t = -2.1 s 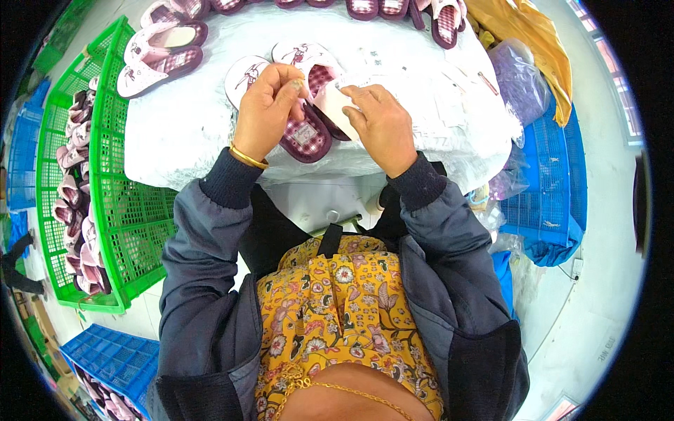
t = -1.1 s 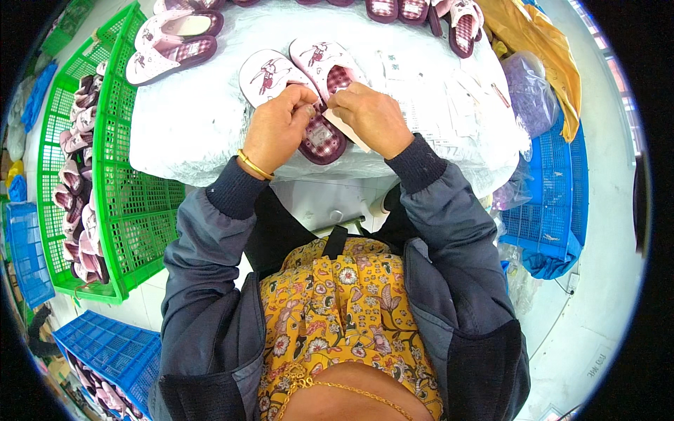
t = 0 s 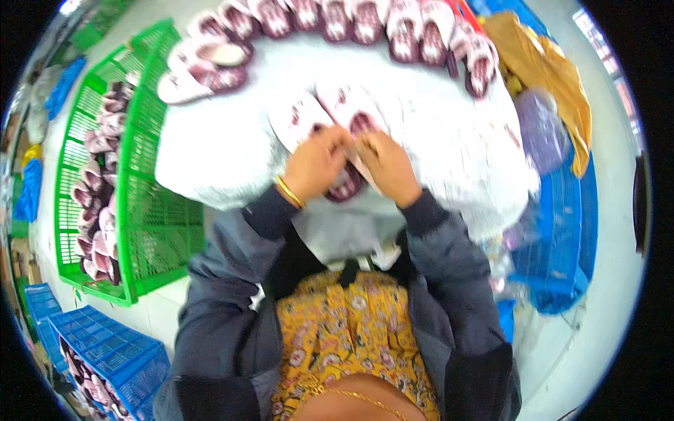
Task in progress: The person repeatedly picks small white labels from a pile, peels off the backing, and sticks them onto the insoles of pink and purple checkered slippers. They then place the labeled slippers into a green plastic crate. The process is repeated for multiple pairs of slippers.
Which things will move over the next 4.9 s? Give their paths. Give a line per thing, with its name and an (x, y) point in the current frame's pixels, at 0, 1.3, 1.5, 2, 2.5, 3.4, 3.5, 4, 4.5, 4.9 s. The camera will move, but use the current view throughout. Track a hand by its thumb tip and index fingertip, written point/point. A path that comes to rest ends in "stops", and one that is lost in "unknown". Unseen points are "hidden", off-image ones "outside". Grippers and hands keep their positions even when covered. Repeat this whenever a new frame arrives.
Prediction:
pair of pink checkered slippers: (335, 132) (326, 134) (328, 135) (326, 136) (328, 134) outside outside hidden hidden hidden
pair of pink checkered slippers: (204, 68) (204, 68) (204, 68) (204, 68) (204, 68) (204, 68) (204, 68) (214, 68) (265, 102) (316, 137)
pale pink paper hang tag: (363, 168) (363, 169) (363, 169) (363, 169) (363, 172) outside hidden hidden hidden hidden
cream cardboard slipper insert: (222, 54) (222, 54) (222, 54) (222, 54) (222, 54) (222, 54) (222, 54) (233, 55) (292, 95) (348, 136)
left hand: (346, 149)/(347, 145) outside outside outside (180, 212)/(179, 162) (276, 141)/(275, 138) (254, 130)/(250, 123) (207, 62)/(208, 58) (256, 88)/(258, 82) (321, 123)/(326, 117)
right hand: (356, 150)/(361, 147) (330, 132)/(343, 92) (324, 129)/(340, 92) (339, 110)/(341, 100) (324, 130)/(339, 105) outside outside (362, 160)/(361, 153) (361, 165)/(361, 150) (347, 154)/(363, 136)

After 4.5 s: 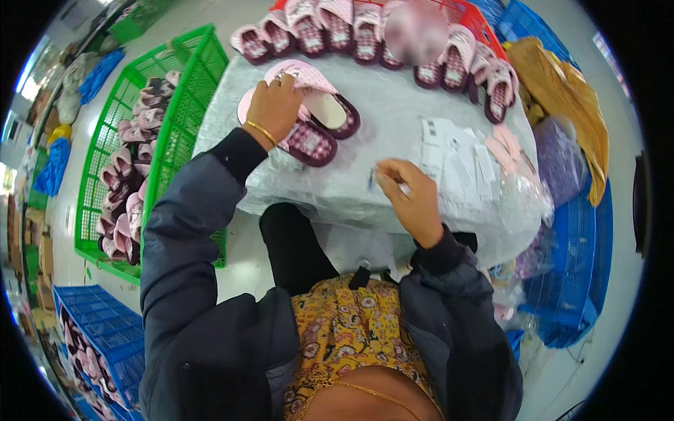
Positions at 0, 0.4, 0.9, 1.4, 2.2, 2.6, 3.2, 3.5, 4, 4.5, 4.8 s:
pair of pink checkered slippers: (300, 114) (345, 151) (338, 147) (325, 138) (320, 139) (341, 150) (358, 142) (347, 148) stops
cream cardboard slipper insert: (325, 109) (375, 154) (369, 157) (530, 268) (506, 265) hidden hidden hidden hidden hidden hidden
pale pink paper hang tag: hidden hidden hidden hidden hidden hidden (503, 150) (492, 139) (498, 139) (497, 135) (445, 177)
left hand: (294, 100)/(296, 94) (349, 138)/(355, 133) (331, 129)/(337, 122) (319, 124)/(326, 120) (316, 128)/(324, 122) (333, 138)/(349, 126) (377, 190)/(390, 169) (362, 203)/(369, 178) (366, 205)/(370, 182) (418, 191)/(418, 166) (445, 190)/(443, 183)
right hand: (382, 179)/(383, 166) (371, 169)/(388, 154) (366, 164)/(370, 161) (514, 282)/(512, 278) (489, 268)/(498, 268) (519, 255)/(523, 242) (506, 153)/(508, 143) (492, 150)/(502, 143) (503, 148)/(510, 141) (506, 145)/(508, 145) (462, 189)/(461, 192)

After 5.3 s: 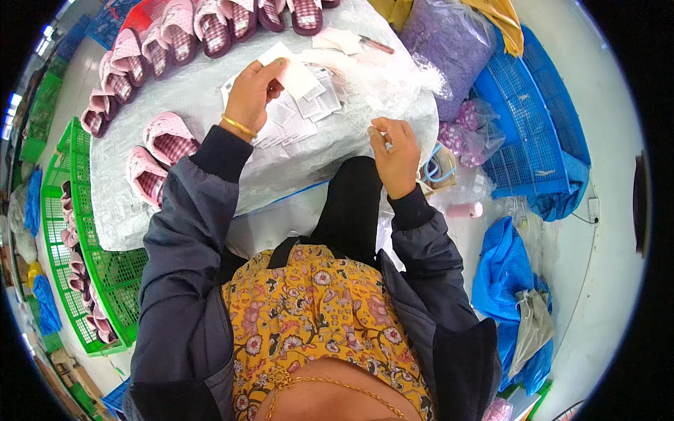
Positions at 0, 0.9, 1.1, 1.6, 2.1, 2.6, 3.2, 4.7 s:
pale pink paper hang tag: (290, 72) (363, 95) (361, 92) (305, 167) (294, 224) (279, 204) (277, 202) (249, 222)
thin tag string: hidden hidden hidden (326, 172) (286, 186) (319, 200) (291, 197) hidden
left hand: (282, 61)/(283, 68) (360, 80)/(359, 87) (356, 73)/(356, 80) (295, 151)/(318, 146) (292, 221)/(300, 219) (273, 201)/(278, 194) (273, 203)/(275, 191) (231, 217)/(229, 214)
right hand: (374, 131)/(376, 126) (331, 175)/(336, 171) (338, 180)/(342, 177) (328, 164)/(331, 164) (299, 194)/(288, 184) (320, 158)/(311, 152) (287, 191)/(288, 181) (241, 212)/(234, 198)

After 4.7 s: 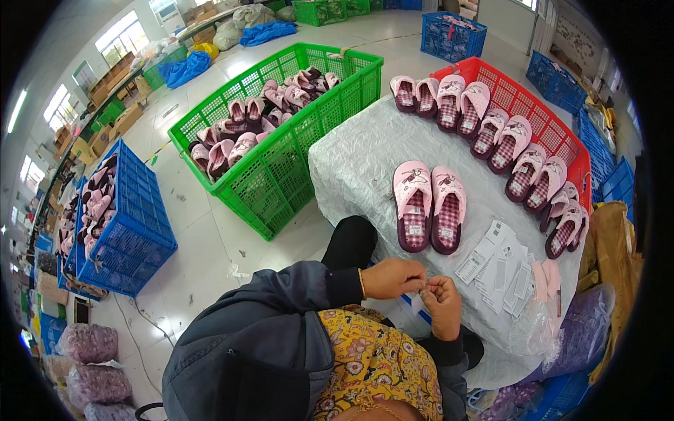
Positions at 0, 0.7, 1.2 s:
pale pink paper hang tag: (417, 301) (405, 305) (427, 331)
left hand: (419, 287)/(417, 283) (309, 45)/(300, 39) outside
right hand: (423, 291)/(430, 280) (428, 291)/(424, 293) (443, 306)/(439, 303)

